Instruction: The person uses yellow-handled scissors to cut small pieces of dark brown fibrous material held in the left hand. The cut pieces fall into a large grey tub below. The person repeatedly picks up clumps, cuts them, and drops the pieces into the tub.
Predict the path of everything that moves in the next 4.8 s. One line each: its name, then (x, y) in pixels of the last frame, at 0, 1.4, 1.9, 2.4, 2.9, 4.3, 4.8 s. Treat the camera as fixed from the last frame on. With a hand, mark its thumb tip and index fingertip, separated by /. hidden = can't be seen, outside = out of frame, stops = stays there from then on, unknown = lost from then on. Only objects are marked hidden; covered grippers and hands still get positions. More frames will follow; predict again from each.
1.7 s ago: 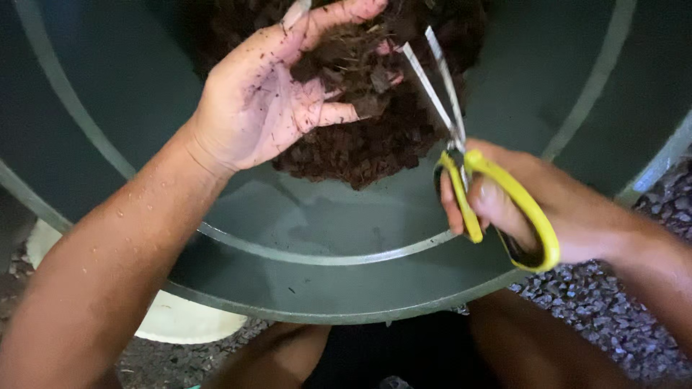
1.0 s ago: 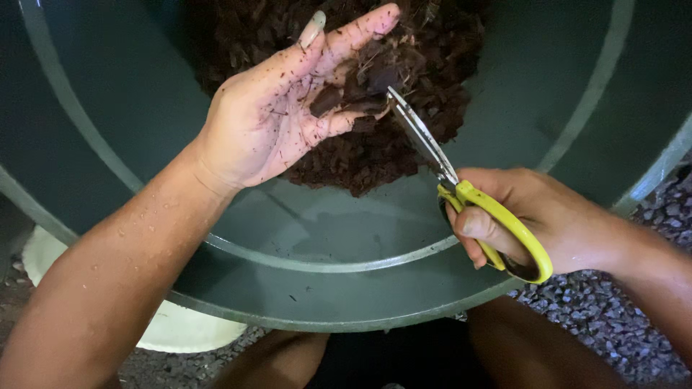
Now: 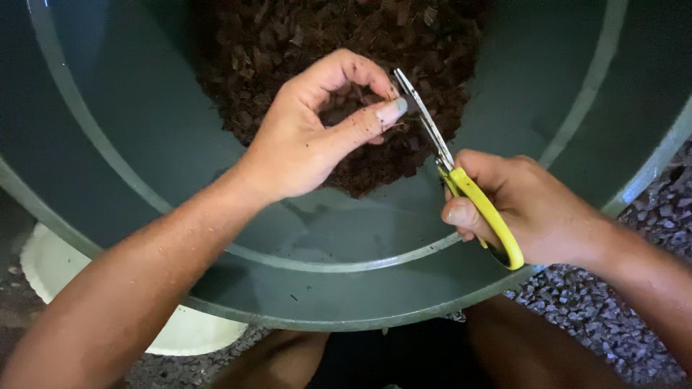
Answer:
yellow-handled scissors: (452, 173) (461, 146) (450, 210) (449, 186) (452, 173) stops
clump of dark brown husk chips: (357, 104) (378, 107) (382, 84) (393, 86) (403, 79) (433, 136) (430, 133)
left hand: (388, 114)/(383, 103) (350, 66)/(398, 68) (279, 30)/(394, 11) (370, 78)/(405, 49) (390, 87)/(384, 63) (417, 149)/(423, 133) (413, 144)/(415, 135)
right hand: (436, 207)/(454, 206) (442, 171)/(460, 189) (482, 237)/(466, 259) (446, 214)/(460, 231) (455, 207)/(451, 212) (436, 204)/(443, 198) (428, 191)/(457, 212)

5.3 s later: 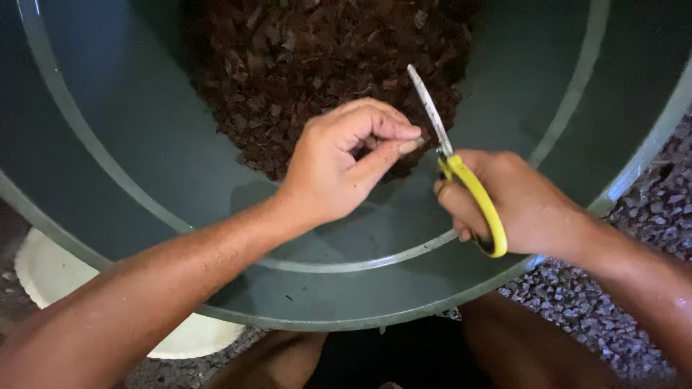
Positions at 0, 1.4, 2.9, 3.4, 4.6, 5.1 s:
yellow-handled scissors: (450, 161) (444, 157) (440, 162) (434, 169) (468, 126) (463, 133)
small dark brown husk piece: hidden hidden (391, 131) (399, 109) hidden hidden
clump of dark brown husk chips: hidden hidden hidden hidden (254, 49) (331, 75)
left hand: (407, 146)/(404, 139) (348, 139)/(331, 113) (387, 144)/(380, 146) (384, 115)/(387, 106) (274, 49)/(236, 14) (328, 61)/(341, 43)
right hand: (435, 191)/(440, 201) (417, 184)/(450, 198) (415, 187)/(448, 206) (418, 197)/(446, 197) (451, 141)/(456, 177) (446, 145)/(448, 178)

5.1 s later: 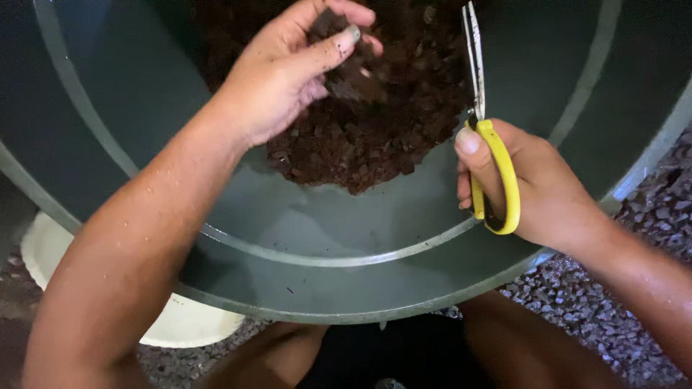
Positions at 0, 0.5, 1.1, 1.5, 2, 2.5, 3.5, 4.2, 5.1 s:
yellow-handled scissors: (480, 125) (465, 168) (455, 172) (448, 180) (446, 178) (445, 181) (445, 191) (447, 175) (444, 185)
clump of dark brown husk chips: (346, 59) (376, 72) (391, 84) (371, 73) (366, 81) (368, 91) (389, 126) (376, 94) (371, 95)
left hand: (343, 45)/(357, 26) (337, 36)/(404, 24) (373, 83)/(415, 37) (383, 88)/(396, 59) (380, 97)/(391, 68) (384, 107)/(395, 77) (403, 146)/(422, 122) (351, 61)/(412, 51) (394, 118)/(409, 66)
right hand: (462, 136)/(462, 172) (495, 198)/(454, 219) (456, 195)/(450, 217) (437, 209)/(447, 214) (426, 202)/(451, 219) (426, 208)/(441, 221) (423, 215)/(437, 224) (440, 194)/(445, 218) (456, 197)/(450, 238)

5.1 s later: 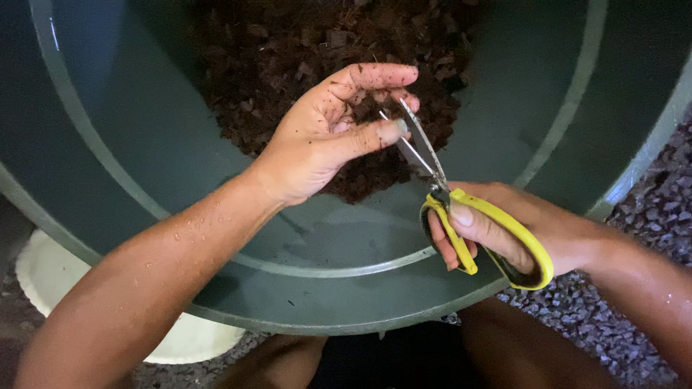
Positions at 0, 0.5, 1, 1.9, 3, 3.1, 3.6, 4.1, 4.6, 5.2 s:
yellow-handled scissors: (443, 197) (443, 192) (470, 146) (474, 141) (469, 140) (469, 137) (439, 173) stops
clump of dark brown husk chips: (371, 110) (381, 133) hidden hidden hidden hidden hidden hidden hidden hidden
small dark brown husk piece: hidden hidden hidden hidden hidden hidden (381, 93) (377, 98) (388, 122) (389, 127)
left hand: (394, 132)/(407, 81) (403, 162)/(407, 76) (341, 64)/(330, 17) (332, 147)/(339, 144) (326, 161)/(328, 158) (341, 156)/(342, 150) (378, 112)/(369, 79) (374, 112)/(389, 96) (392, 132)/(399, 131) (392, 136)/(398, 136)
right hand: (456, 210)/(449, 248) (451, 209)/(452, 240) (497, 156)/(443, 193) (487, 147)/(445, 191) (472, 144)/(440, 190) (474, 140)/(441, 185) (424, 203)/(438, 198) (420, 199)/(442, 215) (406, 212)/(436, 189) (406, 203)/(444, 212)

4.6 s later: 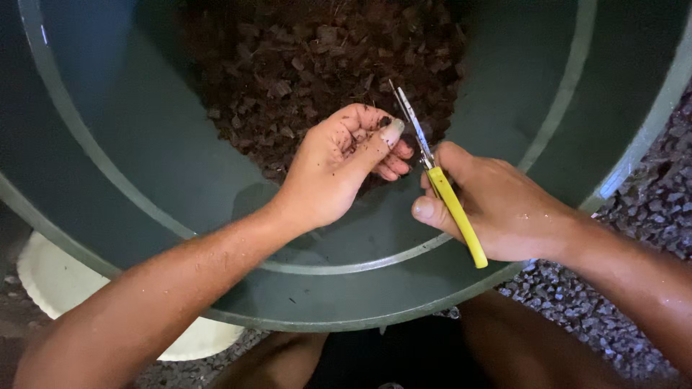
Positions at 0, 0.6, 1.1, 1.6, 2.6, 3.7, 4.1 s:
yellow-handled scissors: (432, 171) (433, 174) (439, 172) (439, 160) (440, 163) (449, 140) (460, 130)
small dark brown husk piece: (387, 122) (388, 127) (395, 134) (380, 106) (413, 134) hidden hidden
left hand: (391, 132)/(398, 130) (391, 135)/(398, 136) (398, 145)/(405, 143) (374, 110)/(387, 74) (394, 140)/(393, 138) (382, 129)/(374, 114) (283, 61)/(242, 20)
right hand: (406, 208)/(435, 186) (405, 200)/(443, 209) (426, 200)/(442, 197) (408, 185)/(442, 183) (424, 196)/(440, 191) (425, 165)/(443, 184) (433, 152)/(446, 171)

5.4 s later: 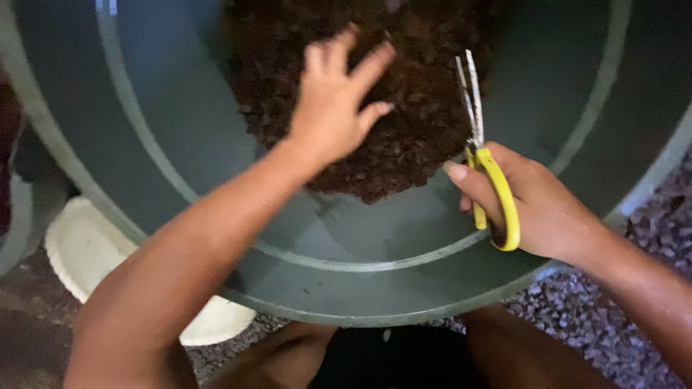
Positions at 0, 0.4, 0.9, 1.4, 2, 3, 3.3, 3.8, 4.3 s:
yellow-handled scissors: (478, 152) (479, 150) (475, 148) (503, 129) (486, 146) (474, 218) (468, 204) (464, 193) (451, 181)
clump of dark brown husk chips: hidden hidden hidden (361, 102) (376, 124) (366, 104) (370, 115) (366, 101) (372, 105)
left hand: (384, 106)/(386, 50) (401, 126)/(428, 111) (411, 27)/outside (376, 113)/(375, 89) (349, 78)/(399, 84) (322, 38)/(411, 52) (333, 49)/(420, 71) (347, 75)/(398, 70) (389, 104)/(383, 99)
right hand: (447, 169)/(468, 191) (447, 165)/(466, 182) (443, 164)/(464, 185) (474, 144)/(476, 175) (459, 167)/(466, 184) (521, 254)/(474, 266) (500, 226)/(471, 255) (481, 216)/(467, 239) (441, 220)/(447, 211)

